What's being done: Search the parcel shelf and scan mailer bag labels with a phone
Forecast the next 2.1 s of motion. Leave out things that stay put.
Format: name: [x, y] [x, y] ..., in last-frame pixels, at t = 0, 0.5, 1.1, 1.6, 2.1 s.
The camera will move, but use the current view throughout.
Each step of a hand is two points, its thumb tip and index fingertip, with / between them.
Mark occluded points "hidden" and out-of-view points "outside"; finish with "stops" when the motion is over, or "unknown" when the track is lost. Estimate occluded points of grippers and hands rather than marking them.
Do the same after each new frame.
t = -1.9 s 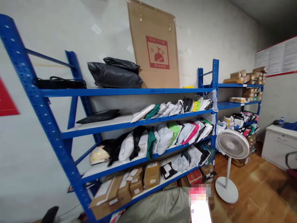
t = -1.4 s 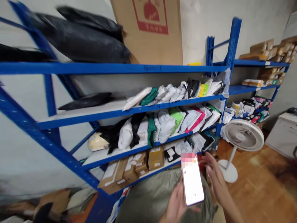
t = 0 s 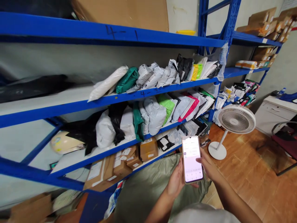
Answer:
smartphone: [192, 159] [191, 160] [189, 159] [187, 157] [186, 147]
left hand: [182, 162]/[187, 153] [185, 166]/[185, 152] [187, 167]/[184, 152] [180, 170]/[183, 152] [184, 159]/[186, 149]
right hand: [196, 160]/[192, 148] [197, 162]/[191, 150] [196, 165]/[192, 149] [188, 165]/[189, 148] [190, 141]/[181, 147]

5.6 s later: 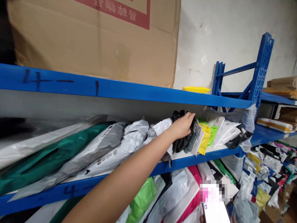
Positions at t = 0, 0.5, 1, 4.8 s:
black mailer bag with white label: [187, 133] [178, 131] [186, 135] [171, 139]
left hand: [187, 128]/[194, 115] [180, 128]/[184, 124] [193, 146]/[186, 137] [185, 154]/[185, 144]

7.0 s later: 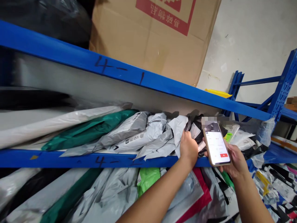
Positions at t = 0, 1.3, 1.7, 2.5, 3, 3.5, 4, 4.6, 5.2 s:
smartphone: [216, 143] [202, 150] [202, 149] [204, 151] [216, 158] [237, 179] [241, 181] [229, 167] [218, 154]
black mailer bag with white label: [199, 131] hidden [206, 124] [206, 125] [203, 131] [206, 134] [206, 134] [206, 129] [208, 132]
small black mailer bag: [188, 127] hidden hidden hidden [192, 136] [191, 137] [191, 137] [191, 127] [195, 132]
small white mailer bag: [179, 129] hidden [181, 126] [181, 127] [181, 128] [181, 128] [181, 128] [182, 131] [184, 133]
right hand: [224, 146]/[216, 134] [208, 143]/[201, 139] [208, 145]/[204, 136] [211, 151]/[204, 138] [218, 176]/[218, 149] [234, 190]/[239, 168] [235, 193]/[245, 169] [239, 179]/[232, 159] [225, 162]/[222, 138]

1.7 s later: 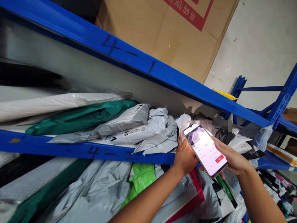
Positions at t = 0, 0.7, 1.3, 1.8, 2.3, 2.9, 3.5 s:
smartphone: [205, 149] [207, 151] [217, 159] [237, 182] [240, 184] [229, 169] [218, 155]
black mailer bag with white label: [208, 125] [208, 125] [204, 131] [207, 134] [207, 135] [208, 130] [210, 132]
small black mailer bag: hidden hidden [193, 135] [192, 136] [191, 136] [192, 126] [196, 131]
small white mailer bag: [183, 124] [183, 124] [183, 125] [183, 126] [183, 126] [183, 128] [186, 131]
left hand: [200, 152]/[201, 139] [201, 152]/[202, 140] [199, 153]/[199, 140] [202, 152]/[200, 140] [202, 153]/[200, 140] [201, 149]/[198, 135] [198, 139]/[196, 137]
right hand: [213, 145]/[205, 136] [216, 151]/[206, 138] [221, 177]/[219, 150] [235, 192]/[237, 171] [235, 196]/[243, 172] [240, 182]/[230, 161] [225, 164]/[222, 140]

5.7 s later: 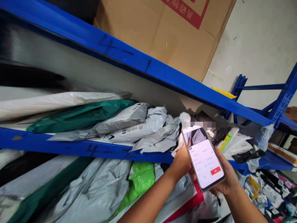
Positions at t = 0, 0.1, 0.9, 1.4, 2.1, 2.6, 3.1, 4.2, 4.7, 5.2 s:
smartphone: [203, 156] [203, 156] [199, 157] [198, 155] [211, 168] [228, 182] [216, 154] [213, 153] [197, 152] [195, 154]
small black mailer bag: hidden hidden hidden hidden [194, 134] [194, 135] [196, 133] [194, 127] stops
small white mailer bag: hidden hidden [183, 122] [183, 125] [183, 129] [183, 130] [183, 124] [185, 130] [184, 126] [183, 122]
right hand: [214, 147]/[193, 164] [213, 147]/[193, 166] [210, 149]/[190, 165] [207, 147]/[185, 157] [215, 191]/[214, 157] [230, 196]/[229, 169] [223, 168]/[218, 149] [223, 162]/[213, 146] [207, 141]/[194, 140] [205, 143]/[191, 141]

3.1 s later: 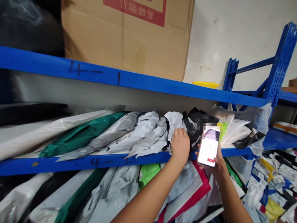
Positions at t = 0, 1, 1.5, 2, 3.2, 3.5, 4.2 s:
smartphone: [209, 146] [205, 146] [188, 148] [186, 150] [187, 151] [194, 155] [217, 160]
small white mailer bag: [174, 123] [179, 129] [176, 125] [173, 121] [174, 124] [174, 124] [174, 127]
left hand: [182, 135]/[183, 132] [188, 143]/[187, 133] unknown
right hand: [212, 159]/[213, 140] [211, 153]/[207, 139] [193, 136]/[186, 136] [191, 139]/[183, 138] [192, 160]/[190, 136] [198, 174]/[199, 143] [220, 170]/[222, 149]

